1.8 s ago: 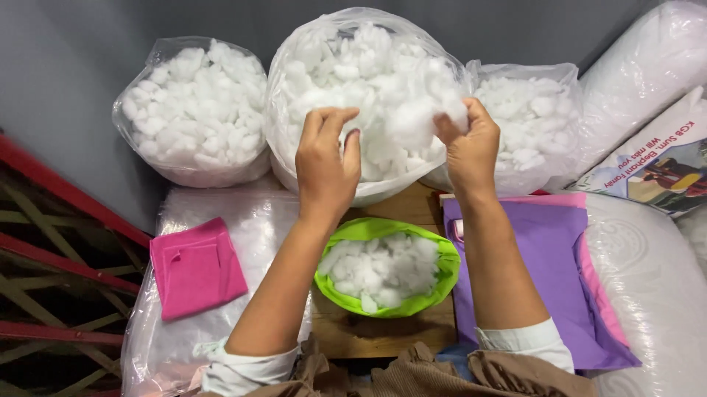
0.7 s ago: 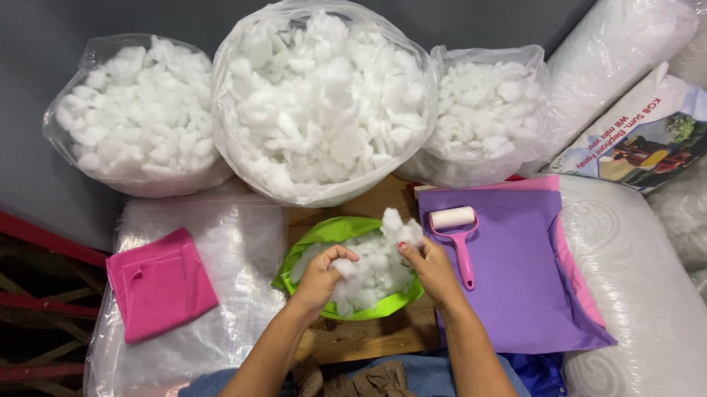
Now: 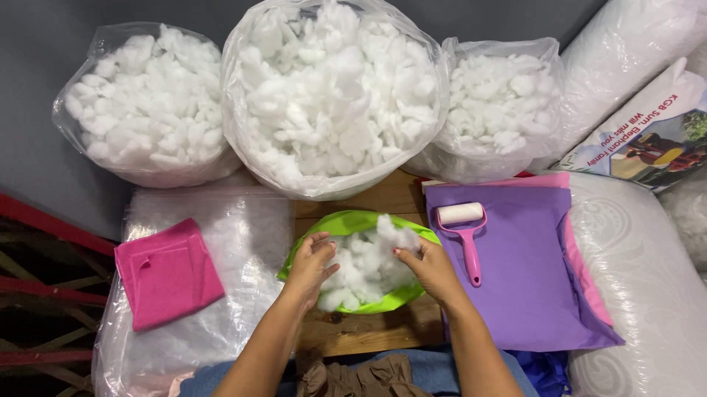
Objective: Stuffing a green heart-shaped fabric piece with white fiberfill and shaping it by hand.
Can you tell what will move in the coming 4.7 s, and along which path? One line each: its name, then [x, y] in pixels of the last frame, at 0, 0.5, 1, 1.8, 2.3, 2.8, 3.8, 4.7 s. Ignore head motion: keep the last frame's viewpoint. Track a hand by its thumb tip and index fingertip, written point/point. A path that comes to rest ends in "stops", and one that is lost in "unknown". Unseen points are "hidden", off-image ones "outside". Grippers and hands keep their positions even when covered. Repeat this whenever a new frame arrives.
left hand: [334, 246]/[329, 237] [353, 283]/[353, 271] [368, 272]/[358, 251] [363, 269]/[362, 245] [357, 275]/[358, 251] [330, 331]/[332, 334] [342, 265]/[329, 251] [355, 262]/[351, 239]
right hand: [395, 253]/[393, 244] [394, 280]/[369, 244] [395, 275]/[377, 243] [374, 261]/[379, 228] [371, 272]/[366, 243] [351, 338]/[345, 338] [396, 248]/[404, 228] [355, 254]/[358, 227]

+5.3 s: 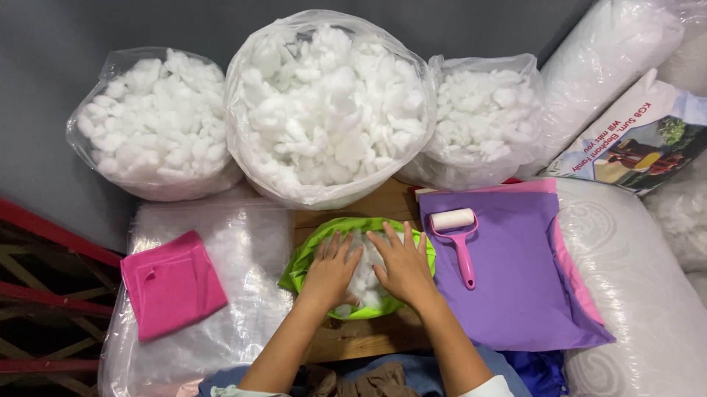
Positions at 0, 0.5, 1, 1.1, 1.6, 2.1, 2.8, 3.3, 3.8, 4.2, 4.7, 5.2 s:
handful of white fiberfill: hidden hidden [364, 111] [387, 122] [360, 263] [368, 259] [359, 269] hidden hidden hidden hidden hidden
left hand: [355, 305]/[361, 249] [323, 124]/[303, 83] [317, 129]/[308, 92] [318, 134]/[306, 95] [360, 257]/[356, 234] [352, 267]/[350, 247] [345, 266]/[348, 251] [344, 258]/[347, 253] [374, 274]/[372, 261] [375, 271]/[361, 255] [363, 263]/[362, 251] [357, 276]/[359, 244]
right hand: [376, 269]/[368, 235] [328, 116]/[317, 66] [371, 116]/[366, 97] [391, 124]/[385, 101] [378, 275]/[353, 252] [388, 253]/[383, 240] [367, 279]/[362, 249] [398, 266]/[397, 244] [383, 275]/[386, 259] [399, 262]/[404, 234] [403, 273]/[403, 267] [400, 254]/[402, 240]

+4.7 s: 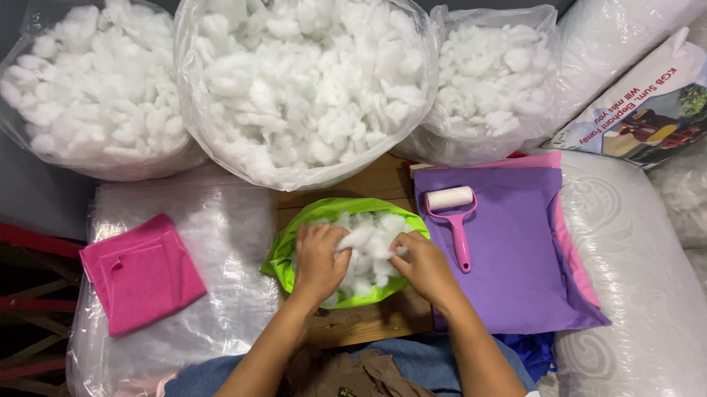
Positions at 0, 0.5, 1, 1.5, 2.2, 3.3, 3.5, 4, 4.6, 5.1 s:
left hand: [351, 250]/[349, 237] [343, 267]/[346, 230] [345, 272]/[339, 238] [328, 301]/[341, 237] [323, 251]/[328, 252] [338, 255]/[335, 232] [341, 273]/[334, 245] [350, 271]/[343, 241] [338, 322]/[345, 249] [328, 288]/[343, 247]
right hand: [394, 261]/[394, 254] [391, 242]/[393, 226] [358, 263]/[360, 237] [354, 296]/[340, 239] [371, 260]/[357, 255] [349, 261]/[346, 231] [354, 276]/[344, 247] [350, 254]/[344, 232] [349, 301]/[346, 242] [378, 290]/[353, 245]

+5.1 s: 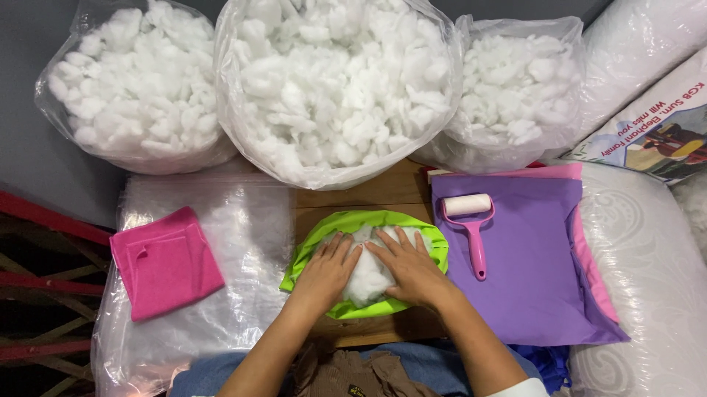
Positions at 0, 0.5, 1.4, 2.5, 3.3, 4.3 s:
green fabric cover: [367, 265] [367, 265] [367, 265] [367, 265] [368, 262] [383, 238]
left hand: [342, 288]/[358, 248] [347, 260]/[353, 240] [369, 280]/[362, 245] [374, 281]/[360, 239] [304, 268]/[294, 274] [306, 242]/[309, 239]
right hand: [391, 292]/[368, 246] [368, 267]/[361, 233] [375, 266]/[379, 232] [376, 262]/[373, 230] [440, 244]/[448, 245] [456, 231]/[466, 204]

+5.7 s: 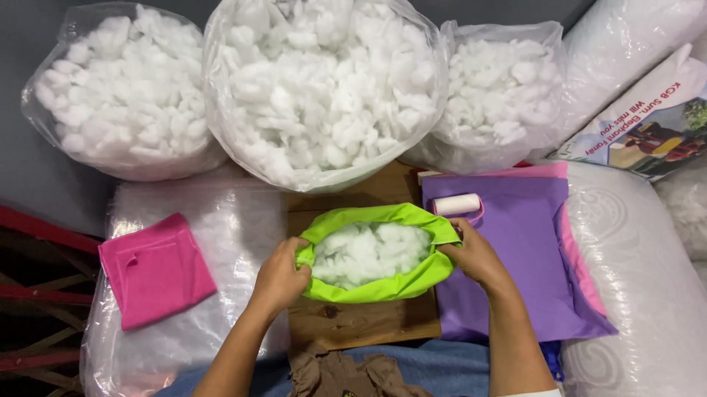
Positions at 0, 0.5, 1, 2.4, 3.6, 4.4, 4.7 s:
left hand: [305, 268]/[307, 245] [294, 238]/[302, 232] [294, 236]/[298, 229] [322, 269]/[314, 241] [363, 247]/[363, 222] [359, 254]/[357, 227] [356, 254]/[352, 227]
right hand: [436, 249]/[442, 223] [446, 233]/[437, 220] [457, 220]/[451, 214] [440, 256]/[435, 215] [367, 247]/[364, 219] [365, 256]/[362, 228] [366, 255]/[363, 226]

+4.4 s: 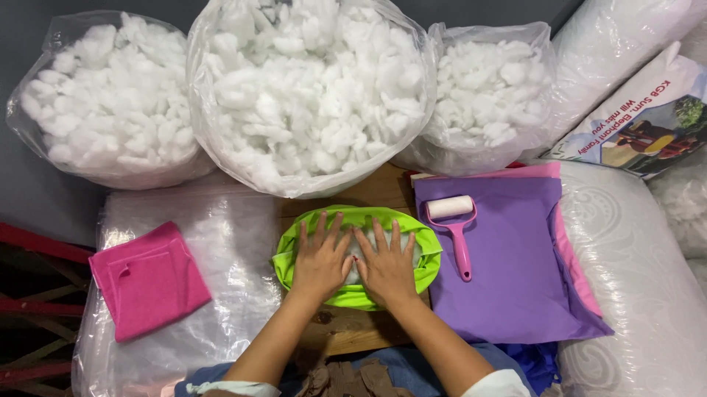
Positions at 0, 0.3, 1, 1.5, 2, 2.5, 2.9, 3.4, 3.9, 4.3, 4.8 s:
handful of white fiberfill: hidden hidden hidden [311, 86] [356, 222] [367, 244] [347, 250] [346, 250] [369, 241] [365, 245] [362, 237]
left hand: [353, 258]/[351, 230] [350, 257]/[346, 230] [287, 145]/[263, 83] [275, 107]/[296, 71] [349, 245]/[351, 243] [329, 267]/[336, 266] [337, 258]/[336, 248] [334, 263]/[333, 253] [315, 260]/[321, 238] [353, 265]/[351, 233] [333, 244]/[338, 245]
right hand: [359, 259]/[356, 231] [360, 258]/[356, 229] [297, 138]/[284, 79] [328, 81]/[328, 77] [363, 235]/[368, 217] [383, 240]/[385, 218] [360, 260]/[355, 242] [355, 268]/[353, 233] [387, 250]/[392, 241] [368, 250]/[373, 242] [363, 259]/[367, 230]

